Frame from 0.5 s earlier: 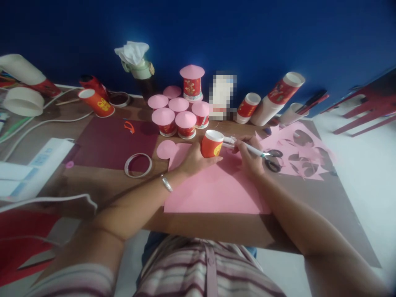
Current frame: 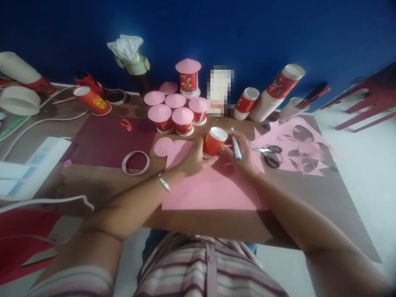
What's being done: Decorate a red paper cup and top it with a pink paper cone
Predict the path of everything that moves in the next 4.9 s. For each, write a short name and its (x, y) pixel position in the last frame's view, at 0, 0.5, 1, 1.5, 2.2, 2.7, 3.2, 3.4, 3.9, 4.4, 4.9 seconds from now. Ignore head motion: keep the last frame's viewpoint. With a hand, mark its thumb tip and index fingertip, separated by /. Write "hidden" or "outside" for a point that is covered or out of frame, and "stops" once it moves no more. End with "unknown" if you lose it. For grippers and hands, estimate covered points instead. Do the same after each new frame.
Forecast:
red paper cup with gold emblem: (215, 142) (215, 147) (214, 143) (209, 138) (210, 138) (212, 138) (212, 138) (211, 138) (210, 137) (208, 136) (207, 135)
white marker with green end: (236, 147) (238, 150) (241, 150) (257, 146) (229, 163) (225, 161) (225, 160) (225, 160) (232, 158) (235, 154) (236, 155)
left hand: (221, 156)/(215, 143) (218, 155)/(213, 136) (222, 159)/(219, 139) (220, 152)/(217, 145) (223, 154)/(213, 145) (222, 156)/(211, 153) (221, 155)/(211, 150) (223, 154)/(214, 148) (221, 149)/(214, 141) (222, 149)/(215, 141) (220, 149)/(212, 143)
right hand: (221, 148)/(226, 135) (224, 149)/(226, 140) (231, 146)/(224, 138) (243, 138)/(246, 140) (219, 150)/(217, 152) (216, 150)/(214, 152) (216, 150)/(213, 152) (217, 150)/(214, 152) (223, 148)/(219, 150) (226, 142)/(223, 147) (225, 144)/(222, 147)

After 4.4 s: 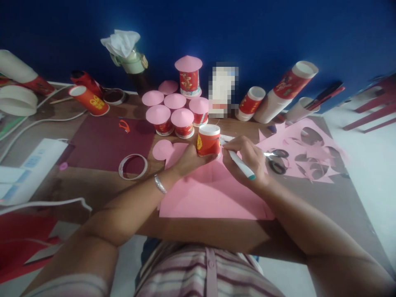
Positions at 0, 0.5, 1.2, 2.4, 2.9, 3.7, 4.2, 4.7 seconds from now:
white marker with green end: (238, 162) (239, 163) (231, 171) (223, 171) (227, 169) (232, 165) (224, 171) (224, 171)
left hand: (224, 156)/(217, 146) (222, 154)/(213, 148) (221, 156)/(212, 143) stops
right hand: (229, 148)/(225, 153) (228, 150)/(224, 154) (220, 158)/(218, 161) (213, 161)/(212, 161) (218, 159)/(215, 160) (223, 154)/(219, 156) (214, 163)/(210, 160) (215, 162)/(211, 160)

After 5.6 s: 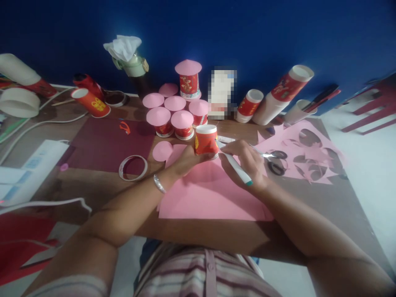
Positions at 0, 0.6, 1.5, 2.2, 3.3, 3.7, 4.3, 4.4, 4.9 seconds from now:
white marker with green end: (236, 166) (233, 164) (234, 166) (232, 166) (234, 166) (234, 165) (228, 169) (226, 170) (235, 165)
right hand: (223, 154)/(222, 154) (223, 154)/(219, 152) (224, 155)/(220, 156) (224, 155)/(219, 156) (224, 154)/(221, 156) (224, 153)/(221, 155) (219, 160)/(214, 161) (218, 160)/(215, 161) (225, 154)/(221, 155)

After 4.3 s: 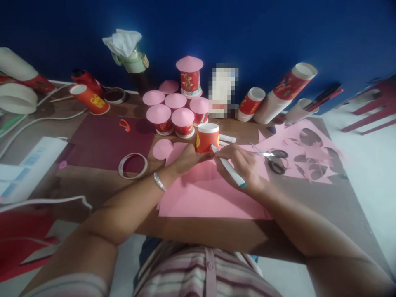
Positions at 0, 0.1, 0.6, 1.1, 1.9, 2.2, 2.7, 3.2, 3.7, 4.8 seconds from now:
white marker with green end: (229, 167) (228, 168) (237, 163) (236, 163) (227, 169) (230, 169) (236, 163) (229, 167) stops
right hand: (221, 158)/(215, 159) (220, 158)/(216, 160) (226, 152)/(222, 154) (225, 151)/(223, 153) (218, 159)/(214, 160) (219, 159)/(216, 160) (226, 152)/(222, 153) (220, 157)/(216, 158) (216, 160)/(213, 161) (219, 158)/(213, 159)

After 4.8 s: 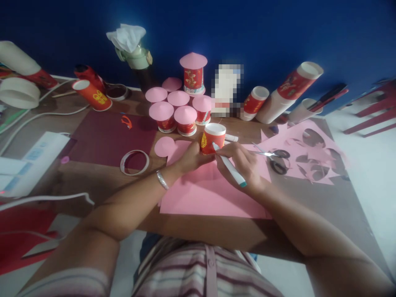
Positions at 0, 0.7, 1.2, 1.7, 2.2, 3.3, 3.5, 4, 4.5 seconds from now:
white marker with green end: (230, 166) (232, 168) (233, 167) (228, 167) (229, 169) (239, 161) (243, 161) (239, 159) (236, 158)
right hand: (221, 156)/(216, 156) (222, 157)/(218, 158) (223, 156)/(218, 154) (220, 158)/(214, 156) (219, 159)/(215, 159) (226, 153)/(225, 153) (227, 151)/(230, 152) (228, 153)/(225, 150) (228, 152)/(224, 150)

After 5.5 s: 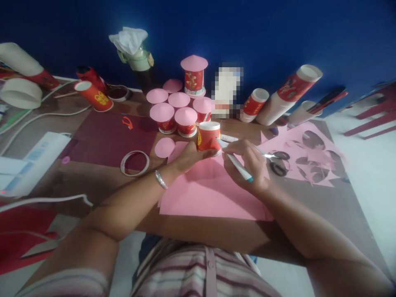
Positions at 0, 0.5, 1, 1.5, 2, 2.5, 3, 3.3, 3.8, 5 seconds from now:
white marker with green end: (237, 163) (234, 161) (236, 162) (237, 164) (233, 165) (232, 164) (234, 163) (235, 163) (230, 167) (231, 165)

